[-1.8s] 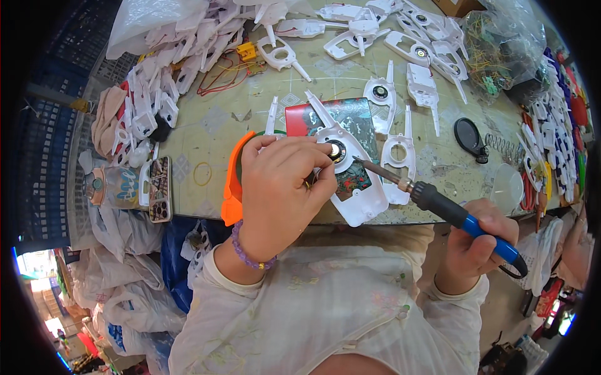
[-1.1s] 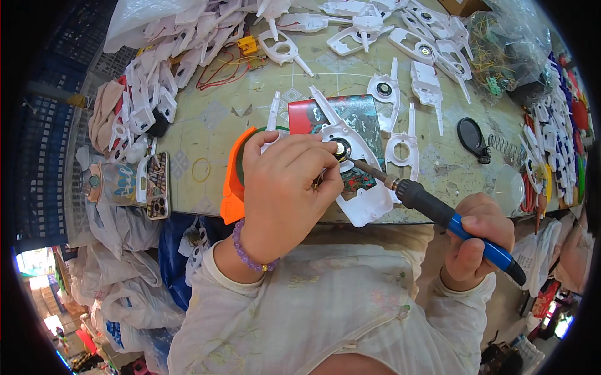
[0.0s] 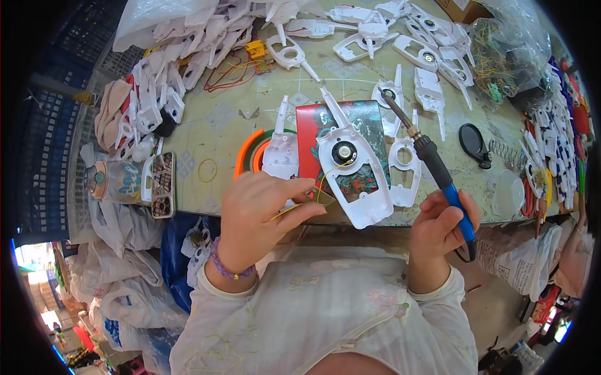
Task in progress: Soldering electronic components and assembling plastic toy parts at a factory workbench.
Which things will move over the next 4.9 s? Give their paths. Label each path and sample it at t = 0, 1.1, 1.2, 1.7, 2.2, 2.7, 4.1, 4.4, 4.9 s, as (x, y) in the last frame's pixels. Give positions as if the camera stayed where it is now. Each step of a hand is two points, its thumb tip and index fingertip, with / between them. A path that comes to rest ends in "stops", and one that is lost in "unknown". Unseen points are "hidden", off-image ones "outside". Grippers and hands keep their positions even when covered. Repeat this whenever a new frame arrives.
blue and black soldering iron: (435, 164) (449, 189) (450, 200) (437, 209) (434, 210) (464, 207) (520, 162) stops
white toy front shell with speaker: (352, 169) (352, 169) (355, 168) (355, 169) (353, 171) (354, 171) (344, 163) (299, 157) (243, 194)
white toy back shell with wires: (281, 155) (281, 155) (281, 155) (281, 155) (281, 155) (281, 155) (284, 164) (275, 176) (238, 195)
left hand: (313, 210)/(306, 185) (330, 169)/(330, 161) (333, 162)/(328, 158) (331, 167)/(329, 165) (331, 169)/(331, 168) (330, 170)/(333, 167) (267, 188)/(309, 192) (275, 210)/(303, 200) (244, 226)/(267, 214)
right hand: (450, 219)/(462, 191) (466, 242)/(476, 211) (468, 251)/(478, 220) (460, 258)/(462, 224) (442, 254)/(458, 226) (489, 262)/(492, 230) (343, 220)/(356, 180) (314, 214)/(309, 188) (277, 273)/(250, 257)

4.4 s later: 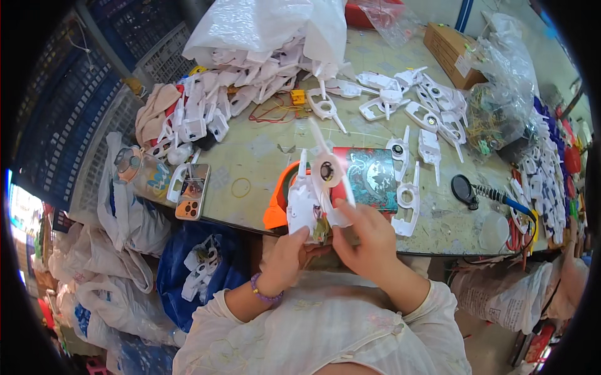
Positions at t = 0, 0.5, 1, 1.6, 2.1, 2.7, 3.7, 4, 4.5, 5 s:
white toy front shell with speaker: (332, 183) (276, 210) (201, 283) hidden hidden hidden hidden hidden hidden hidden
white toy back shell with wires: (302, 202) (262, 216) (191, 287) hidden hidden hidden hidden hidden hidden hidden
white toy back shell with wires: hidden hidden hidden hidden (243, 127) (311, 193) stops
green circuit board with wires: hidden hidden hidden hidden hidden hidden hidden hidden (370, 154) (399, 157)
left hand: (302, 227)/(323, 224) (269, 238)/(288, 234) (197, 292)/(201, 292) (210, 137)/(202, 133) (230, 136)/(233, 135) (300, 225)/(295, 190) (296, 122)/(294, 119) (294, 112)/(292, 109) (349, 154)/(354, 162) (312, 200)/(323, 193)
right hand: (338, 229)/(339, 205) (295, 281)/(280, 258) (325, 284)/(319, 271) (347, 276)/(342, 265) (361, 267)/(357, 257) (398, 231)/(398, 219) (404, 192)/(407, 179) (404, 197)/(406, 186) (384, 162)/(388, 129) (407, 166)/(417, 156)

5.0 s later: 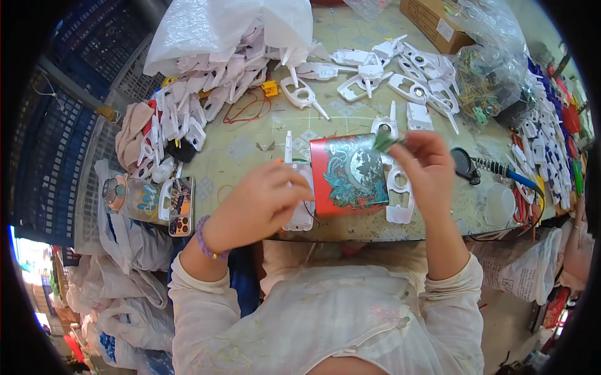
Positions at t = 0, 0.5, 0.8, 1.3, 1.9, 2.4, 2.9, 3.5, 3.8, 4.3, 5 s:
white toy back shell with wires: (298, 192) (299, 185) (296, 178) (299, 175) (298, 175) (301, 170) (302, 167) (303, 166) (303, 163) (300, 171) (300, 171)
green circuit board with wires: (385, 142) (356, 175) (356, 175) (356, 175) (356, 175) (356, 175) (356, 175) (356, 175) (355, 175) stops
left hand: (295, 202)/(305, 194) (295, 211)/(314, 199) (296, 203)/(320, 190) (321, 206)/(327, 192) (321, 204)/(320, 195) (331, 202)/(328, 194) stops
right hand: (396, 150)/(406, 137) (347, 234)/(341, 228) (324, 228)/(321, 224) (335, 208)/(334, 189) (344, 217)/(345, 207) (353, 200)/(355, 194) (357, 202)/(355, 193) (357, 203)/(353, 194) (356, 183)/(362, 165) (397, 179)/(406, 157) (529, 169)/(523, 170)

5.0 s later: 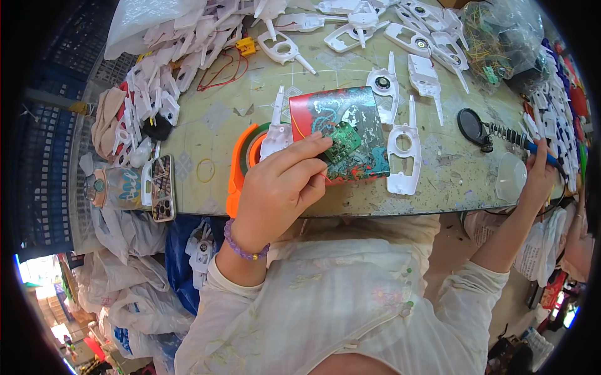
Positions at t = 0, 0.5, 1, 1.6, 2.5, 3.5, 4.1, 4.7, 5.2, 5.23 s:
blue and black soldering iron: (524, 142) (488, 224) (430, 207) (414, 200) (400, 213) (362, 107) (363, 108) (352, 110) (433, 166) (432, 176)
green circuit board with wires: (341, 142) (340, 141) (344, 142) (344, 142) (343, 143) (331, 140) (331, 140) (326, 142) stops
left hand: (319, 171)/(318, 166) (312, 172)/(317, 167) (315, 176)/(320, 168) (321, 178)/(319, 170) (320, 179)/(318, 171) (297, 188)/(299, 167) (302, 183)/(307, 169) (312, 167)/(310, 159) (309, 171)/(307, 163) (309, 171)/(307, 163)
right hand: (544, 143)/(537, 143) (540, 268)/(523, 243) (492, 250)/(473, 218) (475, 255)/(462, 217) (442, 281)/(442, 245) (349, 147)/(353, 121) (349, 148)/(355, 122) (348, 143)/(342, 115) (488, 228)/(476, 187) (486, 236)/(474, 196)

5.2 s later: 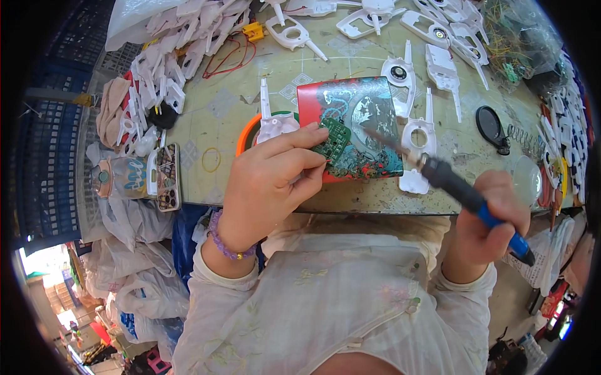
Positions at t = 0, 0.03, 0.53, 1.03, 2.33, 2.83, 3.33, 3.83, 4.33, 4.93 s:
blue and black soldering iron: (454, 185) (452, 194) (415, 209) (411, 206) (580, 240) (548, 159) stops
green circuit board with wires: (332, 140) (333, 140) (332, 139) (334, 138) (334, 136) (335, 141) (338, 138) (241, 138) (234, 155) (257, 170)
white toy front shell with speaker: (399, 82) (399, 82) (399, 82) (399, 82) (399, 82) (399, 82) (394, 83) (360, 124) (353, 133) (353, 133)
left hand: (317, 166)/(315, 158) (317, 166)/(315, 158) (316, 166)/(317, 160) (317, 167)/(316, 160) (312, 158)/(314, 152) (322, 166)/(318, 156) (345, 150)/(329, 112) (242, 147)/(241, 100) (237, 162)/(233, 121) (290, 161)/(289, 141)
right hand: (501, 244)/(493, 197) (498, 252)/(490, 207) (467, 253)/(457, 222) (460, 254)/(453, 222) (580, 244)/(578, 240) (529, 156)/(537, 160) (410, 89)/(411, 73) (386, 101)/(376, 73) (298, 146)/(285, 115) (306, 159)/(298, 149)

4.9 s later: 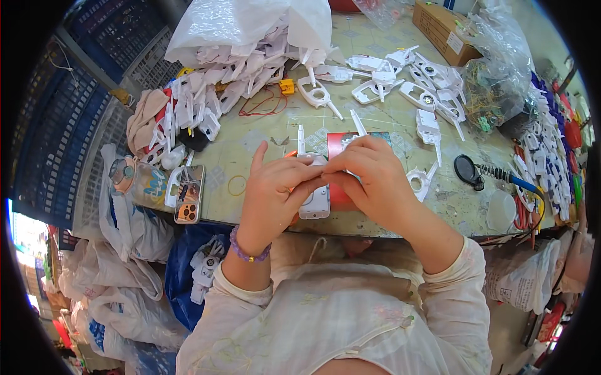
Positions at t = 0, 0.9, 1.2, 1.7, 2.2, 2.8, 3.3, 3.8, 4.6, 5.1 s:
blue and black soldering iron: (505, 175) (509, 179) (516, 184) (538, 215) (515, 205) (428, 196) (428, 193) (423, 190) (423, 190) (431, 186)
green circuit board with wires: (301, 183) (325, 204) (325, 204) (333, 208) (334, 209) hidden hidden hidden hidden hidden
white toy front shell with speaker: (355, 139) (355, 139) (355, 139) (355, 139) (355, 139) (364, 164) (366, 162) (365, 162) (364, 163) (371, 164)
left hand: (319, 183)/(321, 169) (345, 171)/(344, 164) (340, 172)/(337, 165) (343, 173)/(340, 171) (344, 174)/(343, 169) (351, 168)/(347, 165) (351, 171)/(348, 169) (348, 172)/(348, 172) (350, 173)/(348, 169) (359, 177)/(356, 171)
right hand: (334, 181)/(331, 171) (519, 177)/(516, 175) (531, 184)/(527, 180) (552, 229)/(550, 223) (535, 236)/(532, 219) (445, 226)/(452, 204) (441, 216)/(448, 196) (436, 214)/(442, 193) (438, 211)/(444, 193) (453, 203)/(452, 186)

